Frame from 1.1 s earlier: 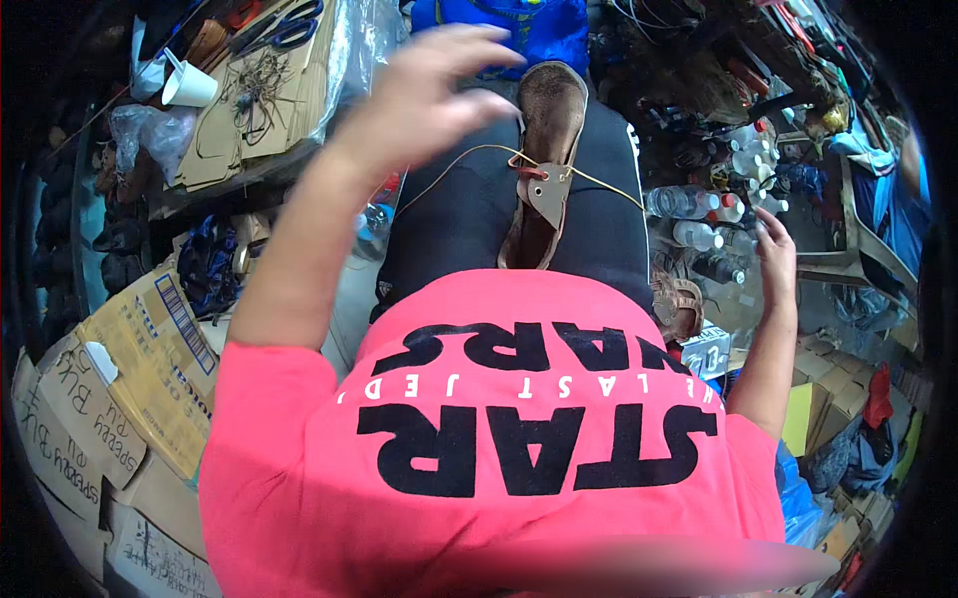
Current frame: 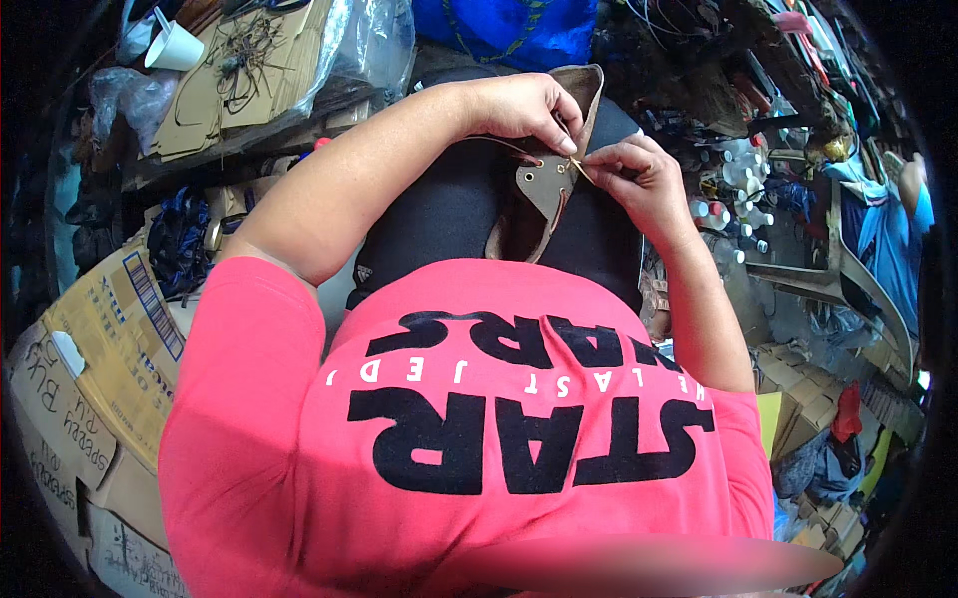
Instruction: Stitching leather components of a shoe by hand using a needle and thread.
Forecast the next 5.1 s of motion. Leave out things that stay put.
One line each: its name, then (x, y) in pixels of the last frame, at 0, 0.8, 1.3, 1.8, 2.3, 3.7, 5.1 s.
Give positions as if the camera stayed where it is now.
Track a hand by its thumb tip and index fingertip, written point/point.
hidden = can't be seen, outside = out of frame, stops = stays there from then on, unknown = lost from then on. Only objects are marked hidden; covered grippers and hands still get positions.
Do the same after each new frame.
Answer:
yellow stitching thread: (579, 166) (565, 164) (569, 170) (574, 176) (610, 154) (616, 175) (595, 188)
left hand: (570, 158)/(565, 151) (551, 158)/(575, 160) (549, 137)/(567, 134) (503, 155)/(517, 129) (503, 154)/(507, 140) (489, 174)/(479, 117) (587, 138)/(595, 99)
right hand: (593, 175)/(591, 162) (595, 173)/(584, 170) (586, 161)/(578, 161) (598, 180)/(599, 160) (729, 139)/(706, 118) (709, 222)/(724, 188) (601, 172)/(620, 148)

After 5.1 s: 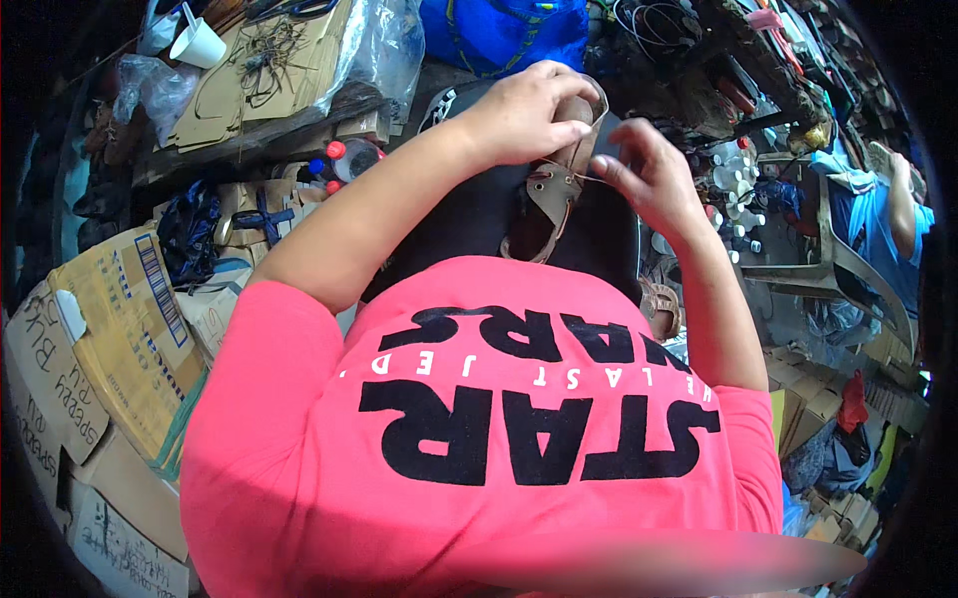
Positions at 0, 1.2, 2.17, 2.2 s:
left hand: (583, 133)/(589, 99) (576, 150)/(585, 133) (559, 159)/(587, 143) (560, 159)/(587, 143)
right hand: (597, 164)/(614, 143) (620, 185)/(605, 169) (613, 180)/(594, 165) (613, 180)/(595, 164)

